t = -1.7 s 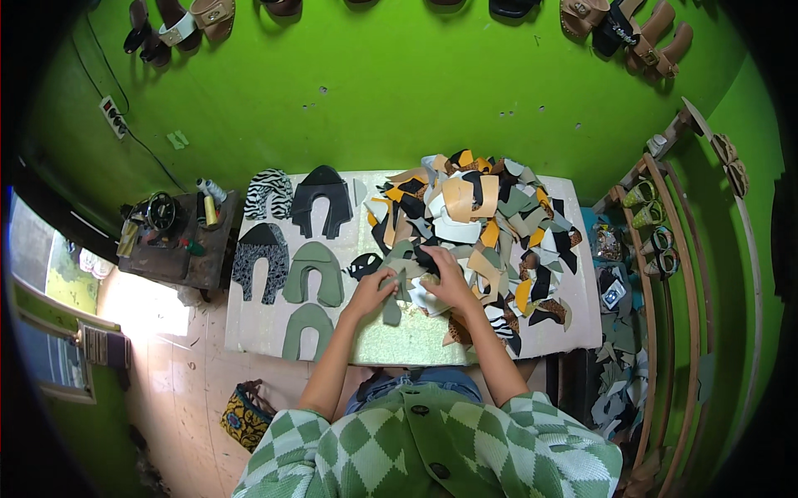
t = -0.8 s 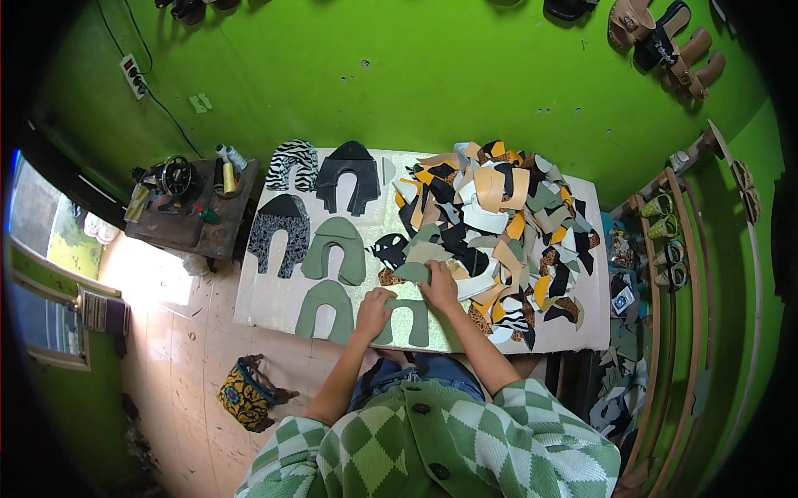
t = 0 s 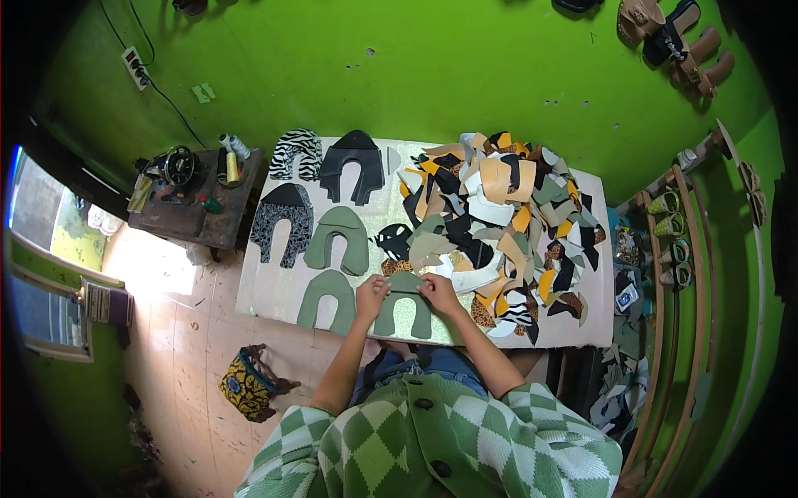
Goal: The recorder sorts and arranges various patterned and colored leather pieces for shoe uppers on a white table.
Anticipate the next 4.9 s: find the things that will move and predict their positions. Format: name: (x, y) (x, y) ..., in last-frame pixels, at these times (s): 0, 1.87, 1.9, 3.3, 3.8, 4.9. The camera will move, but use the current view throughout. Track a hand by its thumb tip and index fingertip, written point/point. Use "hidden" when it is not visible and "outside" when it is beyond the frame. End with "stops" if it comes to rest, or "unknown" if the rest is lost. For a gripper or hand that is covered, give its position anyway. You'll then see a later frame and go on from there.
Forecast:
left hand: (389, 285)/(387, 282) (388, 292)/(382, 291) (388, 293)/(382, 291) (398, 319)/(400, 298) (402, 323)/(403, 301) (392, 297)/(384, 294)
right hand: (418, 289)/(421, 282) (422, 294)/(428, 289) (422, 294)/(428, 289) (416, 314)/(415, 297) (416, 317)/(414, 300) (421, 296)/(429, 296)

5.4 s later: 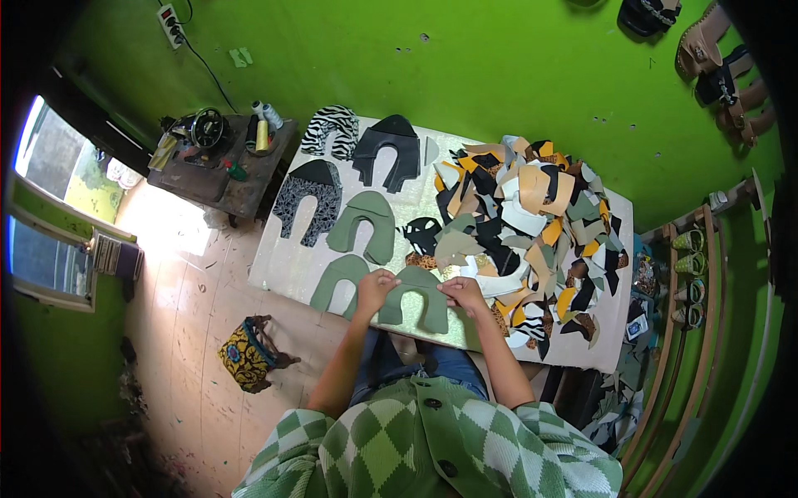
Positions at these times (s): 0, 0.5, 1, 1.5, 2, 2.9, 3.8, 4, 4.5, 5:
green U-shaped leather upper: (414, 291) (356, 282) (355, 280) (356, 280) (348, 279) stops
green leather toe cap: (416, 276) (361, 267) (359, 266) (361, 267) (352, 266) stops
green U-shaped leather upper: hidden hidden hidden hidden hidden hidden (462, 224) (472, 222) (428, 267) (418, 293)
left hand: (398, 283)/(391, 281) (345, 273)/(341, 270) (340, 271)/(334, 270) (338, 290)/(332, 288) (340, 294)/(346, 274) (398, 277)/(408, 259) (457, 227)/(450, 220) (466, 218)/(463, 212) (416, 272)/(417, 265) (399, 296)/(397, 289)
right hand: (438, 288)/(442, 288) (378, 284)/(381, 286) (380, 283)/(385, 286) (378, 285)/(384, 284) (364, 303)/(363, 280) (451, 286)/(459, 263) (484, 285)/(485, 271) (484, 276)/(504, 248) (430, 295)/(432, 259) (431, 319)/(431, 313)

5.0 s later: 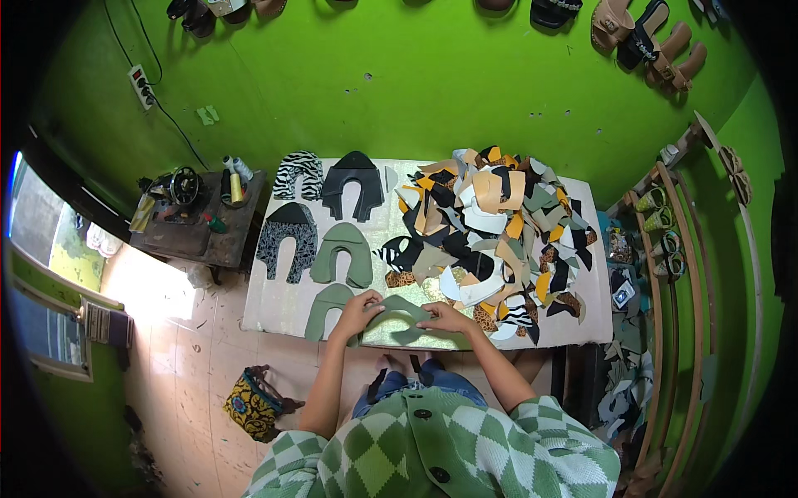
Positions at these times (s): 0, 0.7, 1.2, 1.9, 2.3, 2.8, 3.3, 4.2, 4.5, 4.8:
left hand: (382, 312)/(379, 306) (385, 323)/(376, 307) (392, 327)/(383, 322) (398, 309)/(390, 304) (394, 298)/(387, 291) (417, 294)/(411, 285) (425, 277)/(429, 270) (414, 258)/(417, 262) (401, 300)/(398, 295) (389, 312)/(384, 306)
right hand: (417, 328)/(416, 323) (433, 266)/(435, 252) (440, 261)/(443, 252) (441, 265)/(440, 260) (441, 252)/(441, 249) (433, 300)/(433, 288) (441, 273)/(441, 261) (437, 276)/(435, 271) (430, 287)/(429, 282) (426, 288)/(426, 282)

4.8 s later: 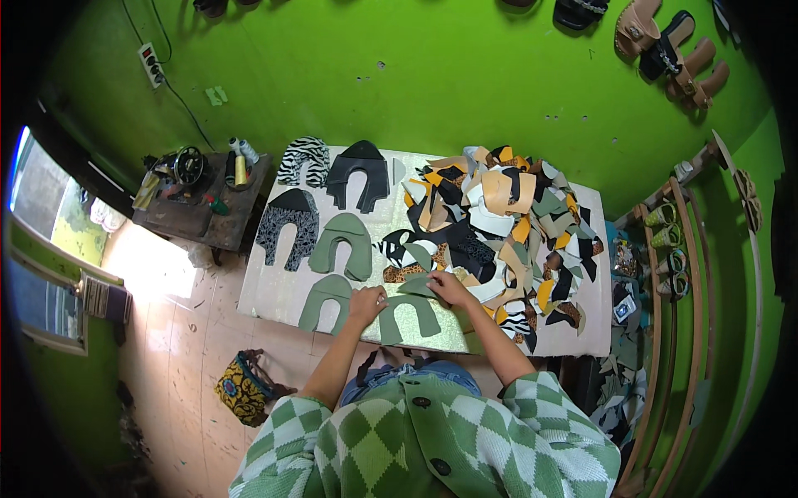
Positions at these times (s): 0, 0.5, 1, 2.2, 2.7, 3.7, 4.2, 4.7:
green leather toe cap: (416, 286) (403, 288) (400, 289) stops
right hand: (427, 286)/(427, 279) (408, 287)/(409, 281) (413, 291)/(414, 284) (413, 289)/(418, 279) (412, 302)/(408, 295) (424, 312)/(416, 296) (430, 294)/(427, 287) (418, 295)/(422, 290)

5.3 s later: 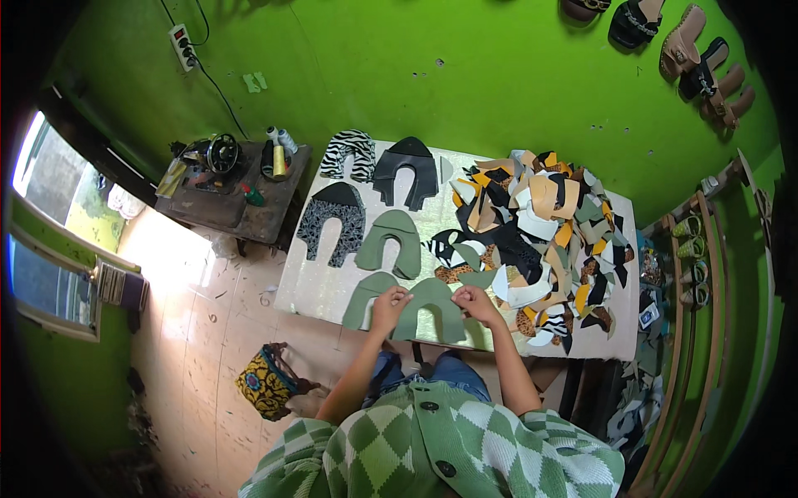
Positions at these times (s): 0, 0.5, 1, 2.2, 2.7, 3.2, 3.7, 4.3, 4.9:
green U-shaped leather upper: (429, 304) (384, 294) stops
green leather toe cap: (431, 289) (388, 280) stops
green U-shaped leather upper: hidden hidden hidden hidden hidden (590, 215) (590, 215) (591, 215) (581, 234)
left hand: (409, 298)/(405, 296) (371, 285)/(366, 283) (361, 307)/(351, 298) (370, 313)/(375, 291) (404, 306)/(411, 290) (501, 296)/(506, 280) (507, 280)/(513, 260) (507, 281)/(511, 263) (490, 291)/(490, 273)
right hand: (454, 301)/(455, 301) (406, 295)/(410, 293) (403, 323)/(417, 316) (385, 315)/(391, 292) (497, 317)/(508, 301) (550, 290)/(572, 273) (569, 241)/(567, 241) (570, 234)/(570, 221) (571, 248)/(572, 247)

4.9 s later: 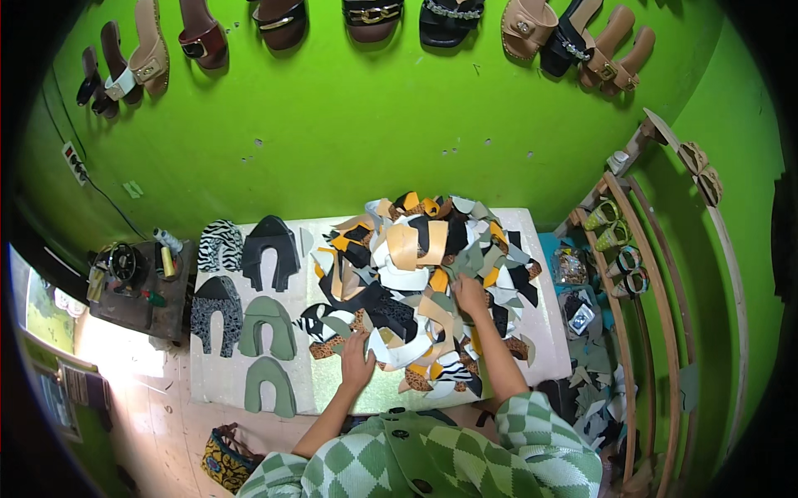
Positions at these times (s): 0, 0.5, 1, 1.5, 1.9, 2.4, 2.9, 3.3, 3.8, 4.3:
green U-shaped leather upper: (464, 266) (416, 346) (369, 348) (331, 378) (344, 350) (351, 356) (346, 357) (356, 362) (350, 368) (348, 366)
left hand: (371, 353)/(367, 336) (412, 365)/(409, 336) (354, 353)/(361, 341) (324, 365)/(333, 370) (331, 354)/(334, 351) (333, 349)/(333, 343) (331, 364)/(328, 357) (345, 368)/(333, 358) (337, 374)/(328, 368) (331, 371)/(327, 367)
right hand: (456, 285)/(460, 282) (420, 342)/(414, 333) (380, 356)/(393, 324) (345, 394)/(342, 380) (352, 371)/(363, 351) (369, 354)/(372, 347) (367, 364)/(372, 358) stops

